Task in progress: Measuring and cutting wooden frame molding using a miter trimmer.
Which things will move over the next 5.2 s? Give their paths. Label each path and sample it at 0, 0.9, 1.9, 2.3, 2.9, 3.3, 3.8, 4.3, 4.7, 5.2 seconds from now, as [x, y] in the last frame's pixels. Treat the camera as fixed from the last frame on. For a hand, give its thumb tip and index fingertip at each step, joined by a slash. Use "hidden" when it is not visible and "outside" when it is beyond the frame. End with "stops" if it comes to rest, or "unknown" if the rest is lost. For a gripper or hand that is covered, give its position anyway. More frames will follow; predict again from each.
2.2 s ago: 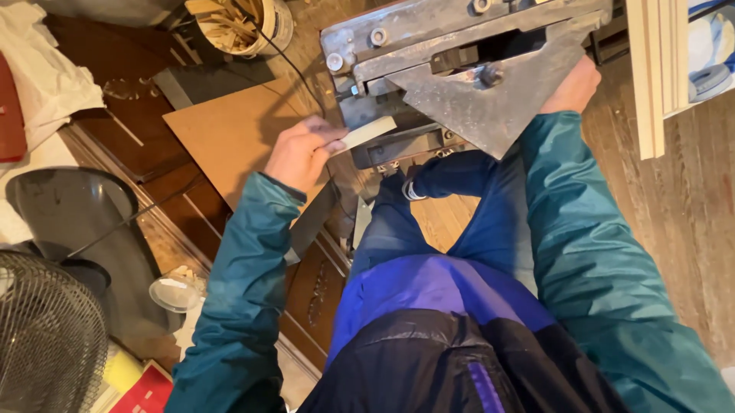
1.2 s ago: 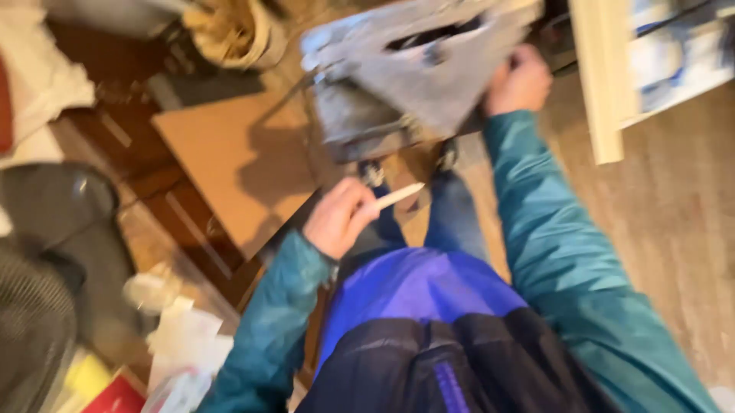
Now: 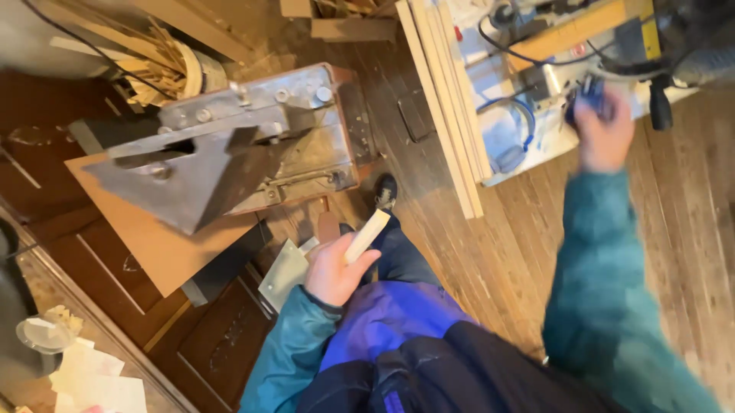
short wooden molding strip: [362, 242] [239, 289] [290, 267] [268, 271] [264, 280] [239, 279] [241, 278] [251, 273] [266, 272] [266, 272]
blue tape measure: [590, 103] [390, 287] [388, 273] [397, 276] [385, 278] [423, 272] [437, 278] [440, 274] [433, 273] [430, 277]
left hand: [378, 256]/[365, 246] [264, 299]/[266, 291] [281, 273]/[269, 245] [246, 266]/[256, 257] [226, 278]/[251, 263] [198, 282]/[223, 265] [206, 279]/[225, 262] [221, 275]/[237, 256] [237, 273]/[253, 254] [238, 274]/[253, 255]
right hand: [582, 112]/[598, 90] [378, 297]/[380, 275] [373, 276]/[382, 268] [386, 278]/[393, 268] [374, 283]/[384, 273] [409, 278]/[417, 268] [420, 281]/[430, 271] [422, 276]/[433, 266] [417, 276]/[427, 266] [411, 279]/[424, 270]

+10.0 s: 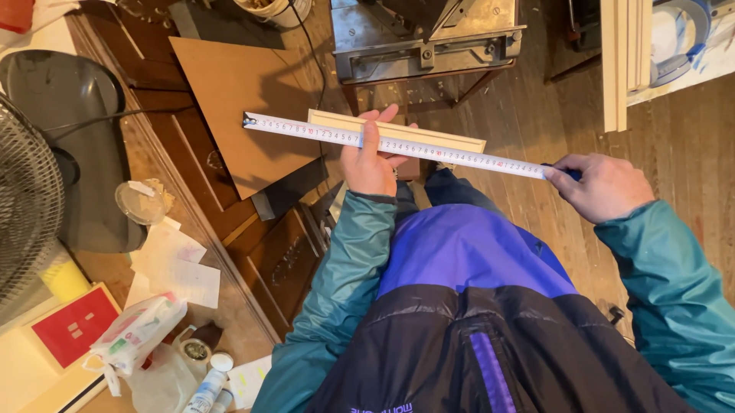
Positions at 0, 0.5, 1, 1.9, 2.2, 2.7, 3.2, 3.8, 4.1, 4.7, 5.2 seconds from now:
short wooden molding strip: [396, 131] [397, 131] [398, 132] [395, 135] [395, 134] [395, 135] [394, 134] [395, 136] [394, 140] [372, 139] [335, 131]
blue tape measure: [567, 174] [567, 174] [567, 175] [567, 175] [566, 174] [565, 175] [565, 175] [565, 177] [561, 176] [552, 176] [564, 199]
left hand: [365, 123]/[377, 114] [366, 123]/[378, 114] [366, 124]/[378, 115] [366, 126]/[378, 117] [363, 127]/[376, 118] [363, 126]/[375, 117] [362, 126]/[375, 117] [363, 128]/[375, 119] [362, 133]/[374, 124] [335, 136]/[346, 124] [287, 127]/[299, 109]
right hand: [548, 175]/[556, 174] [548, 176]/[556, 174] [549, 177]/[556, 175] [548, 177]/[556, 174] [545, 176]/[555, 174] [544, 177]/[555, 175] [545, 177]/[554, 175] [546, 178]/[556, 178] [542, 181]/[552, 180] [534, 177]/[541, 172] [546, 196]/[548, 197]

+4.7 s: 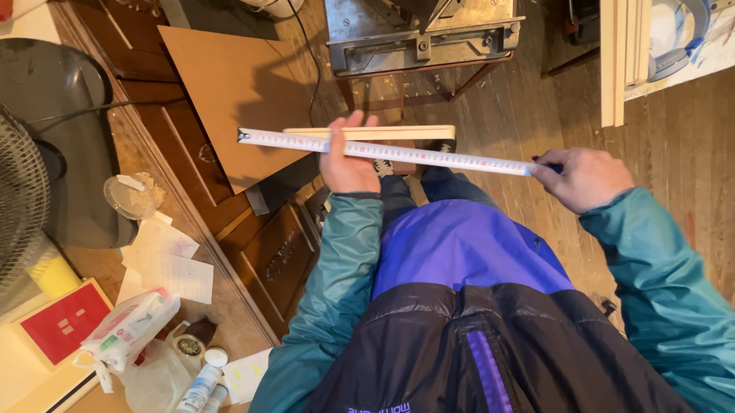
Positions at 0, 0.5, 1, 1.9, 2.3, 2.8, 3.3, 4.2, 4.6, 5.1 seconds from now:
short wooden molding strip: [370, 133] [332, 125] [304, 118] [443, 164] [442, 164] [433, 158] [418, 144] [322, 14] outside outside
blue tape measure: [551, 170] [563, 193] [577, 209] [569, 228] [565, 227] [560, 225] [556, 222] [562, 252] [539, 281] [519, 310]
left hand: [332, 129]/[343, 118] [284, 121]/[295, 102] [271, 121]/[278, 109] [472, 174]/[490, 149] [468, 172]/[492, 148] [453, 164]/[482, 141] [445, 155]/[464, 127] [348, 22]/[350, 11] [360, 17]/outside [358, 10]/outside
right hand: [533, 171]/[540, 166] [544, 191]/[546, 191] [560, 209]/[559, 211] [555, 223]/[556, 229] [552, 222]/[553, 227] [538, 233]/[549, 229] [535, 228]/[545, 223] [541, 250]/[547, 250] [526, 271]/[529, 278] [516, 297]/[514, 313]

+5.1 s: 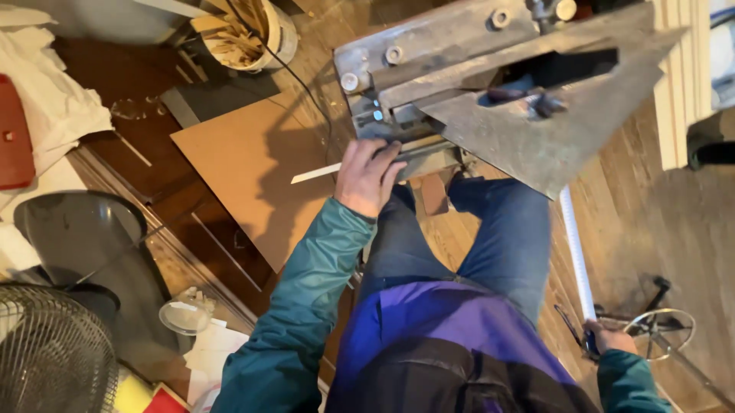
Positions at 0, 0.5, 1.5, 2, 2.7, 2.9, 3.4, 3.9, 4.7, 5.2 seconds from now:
short wooden molding strip: [370, 159] [376, 170] [375, 172] [374, 170] [379, 174] [377, 172] [380, 173] [377, 192] [389, 200] [488, 220]
blue tape measure: [593, 337] hidden hidden hidden hidden hidden [530, 319] [527, 332] [560, 303] [586, 280]
left hand: [402, 168]/[397, 146] [408, 176]/[405, 157] [400, 179]/[403, 156] [399, 177]/[402, 155] [404, 180]/[407, 157] [403, 179]/[405, 157] [406, 184]/[405, 162] [363, 202]/[367, 186] [377, 211]/[382, 196] [482, 237]/[489, 225]
right hand: [587, 325]/[587, 339] [532, 324]/[536, 335] [513, 297]/[513, 297] [515, 302]/[521, 304] [509, 304]/[512, 301] [510, 306]/[512, 301] [530, 305]/[529, 311] [524, 306]/[521, 319] [526, 311]/[525, 300] [583, 269]/[579, 268]

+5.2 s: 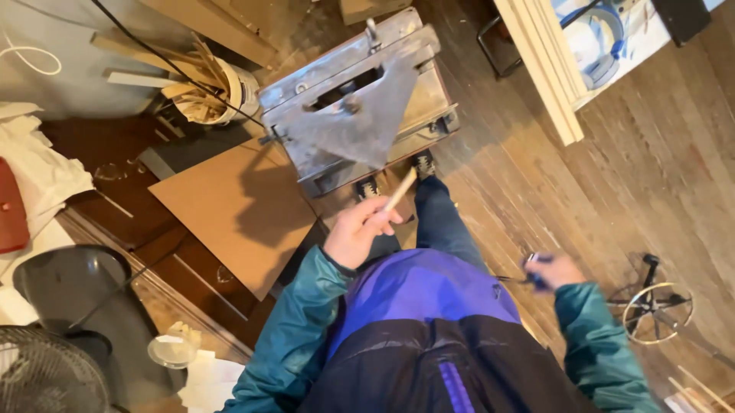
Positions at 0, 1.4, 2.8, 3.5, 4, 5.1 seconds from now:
short wooden molding strip: [393, 201] [412, 193] [420, 104] [424, 104] [432, 104] [413, 104]
blue tape measure: [536, 271] [646, 47] stops
left hand: [388, 216]/[397, 206] [376, 219]/[368, 205] [418, 160]/[416, 132] [404, 106]/[398, 91] [406, 111]/[402, 96] [398, 117]/[392, 108]
right hand: [532, 260]/[530, 261] [470, 188]/[460, 155] [461, 95]/[446, 88] [447, 95]/[433, 91] [455, 92]/[448, 90] [443, 95]/[423, 95]

